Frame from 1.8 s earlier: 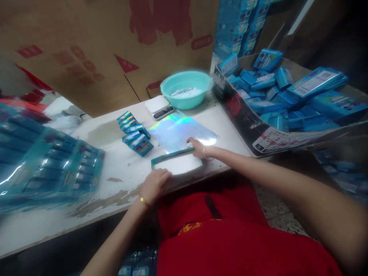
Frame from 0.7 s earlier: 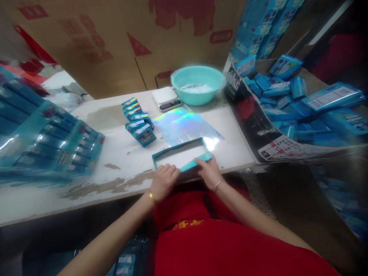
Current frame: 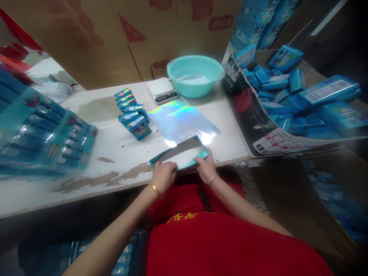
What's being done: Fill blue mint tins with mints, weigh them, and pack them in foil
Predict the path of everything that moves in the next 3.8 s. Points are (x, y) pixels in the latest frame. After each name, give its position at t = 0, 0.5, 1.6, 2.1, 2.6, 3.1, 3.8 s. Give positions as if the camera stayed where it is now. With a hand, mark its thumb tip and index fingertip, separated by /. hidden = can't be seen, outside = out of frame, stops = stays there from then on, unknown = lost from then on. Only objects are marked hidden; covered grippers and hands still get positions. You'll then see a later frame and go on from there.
teal cardboard display tray: (179, 155) (179, 155) (179, 157) (181, 156) (174, 149) (168, 148) (165, 150)
left hand: (174, 172)/(175, 173) (190, 165)/(196, 160) (191, 166)/(197, 162) (172, 174)/(174, 174) (175, 172)/(178, 168) (144, 131)/(122, 105) (139, 132)/(140, 106)
right hand: (196, 158)/(203, 148) (202, 156)/(204, 148) (199, 160)/(200, 149) (200, 161)/(204, 147) (188, 146)/(196, 135) (171, 146)/(182, 133) (168, 153)/(175, 138)

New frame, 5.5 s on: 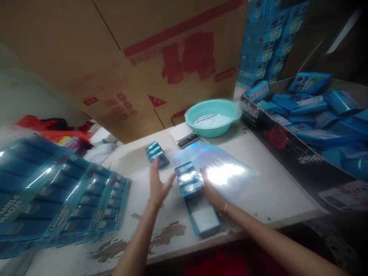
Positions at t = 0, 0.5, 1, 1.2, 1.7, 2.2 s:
bunch of blue mint tins: (156, 154) (159, 154) (181, 188) (198, 215) (203, 211) (200, 205)
left hand: (174, 172)/(160, 157) (162, 160)/(151, 142) unknown
right hand: (200, 183)/(205, 166) (211, 197)/(213, 176) (214, 206)/(217, 184) (215, 212)/(217, 189) (221, 215)/(210, 198) (213, 229)/(208, 202)

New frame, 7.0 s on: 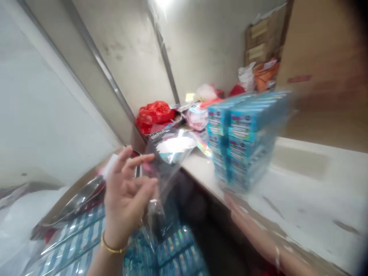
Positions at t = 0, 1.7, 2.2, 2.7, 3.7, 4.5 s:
clear plastic sleeve: (164, 172) hidden hidden hidden hidden outside

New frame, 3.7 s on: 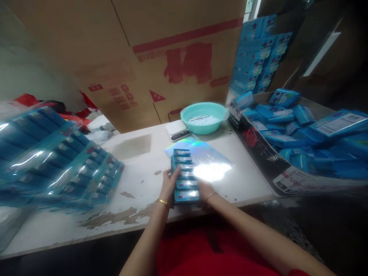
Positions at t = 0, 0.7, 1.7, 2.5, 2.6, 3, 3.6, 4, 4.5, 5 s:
teal cardboard display tray: (185, 182) (157, 244) (179, 226) (178, 215) (178, 215) (178, 215) (177, 214) (177, 213) (176, 211) (175, 215)
bunch of blue mint tins: (183, 160) (158, 203) (182, 194) (182, 187) (182, 187) (182, 187) (179, 189) (179, 189) (179, 187) (176, 193)
bunch of blue mint tins: (186, 186) (150, 263) (178, 242) (176, 228) (176, 228) (176, 228) (174, 229) (174, 228) (174, 223) (174, 233)
clear plastic sleeve: (210, 163) (199, 168) (198, 162) (190, 159) (189, 157) (187, 156) (184, 159) (184, 161) (183, 166) (179, 172)
right hand: (192, 187)/(189, 183) (194, 189)/(192, 187) (190, 176)/(186, 177) (195, 176)/(191, 170) (196, 175)/(196, 173) (195, 174)/(195, 177) (191, 175)/(192, 178) (191, 176)/(190, 180) (192, 184)/(192, 182) (190, 190)/(191, 193)

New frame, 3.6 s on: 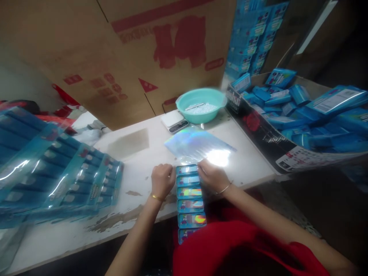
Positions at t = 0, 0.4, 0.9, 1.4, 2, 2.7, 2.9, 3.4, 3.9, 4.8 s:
teal cardboard display tray: (190, 205) (190, 205) (188, 203) (187, 206) (184, 207) (182, 209) (183, 210) (179, 202) (170, 177) (174, 186)
bunch of blue mint tins: (188, 182) (188, 182) (187, 179) (183, 185) (178, 185) (175, 185) (175, 186) (168, 186) (155, 171) (158, 185)
bunch of blue mint tins: (191, 221) (191, 220) (189, 215) (189, 224) (188, 223) (188, 222) (188, 221) (188, 213) (182, 174) (185, 176)
clear plastic sleeve: (188, 151) (188, 153) (187, 158) (184, 164) (175, 174) (173, 179) (174, 183) (177, 197) (169, 172) (172, 181)
left hand: (174, 167)/(170, 176) (174, 170)/(171, 178) (173, 177)/(171, 183) (169, 183)/(167, 189) (167, 193)/(166, 198) (166, 203)/(164, 207) (169, 209)/(168, 217) (190, 238)/(189, 249) (139, 174)/(140, 174) (146, 205)/(147, 211)
right hand: (199, 166)/(199, 169) (199, 167)/(198, 171) (200, 175)/(200, 173) (197, 180)/(199, 183) (193, 188)/(195, 189) (192, 187)/(197, 189) (194, 195)/(198, 197) (204, 207)/(210, 210) (195, 173)/(198, 180) (198, 176)/(201, 180)

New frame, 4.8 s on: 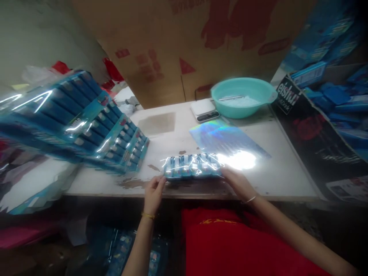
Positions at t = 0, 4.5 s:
right hand: (221, 168)/(222, 173) outside

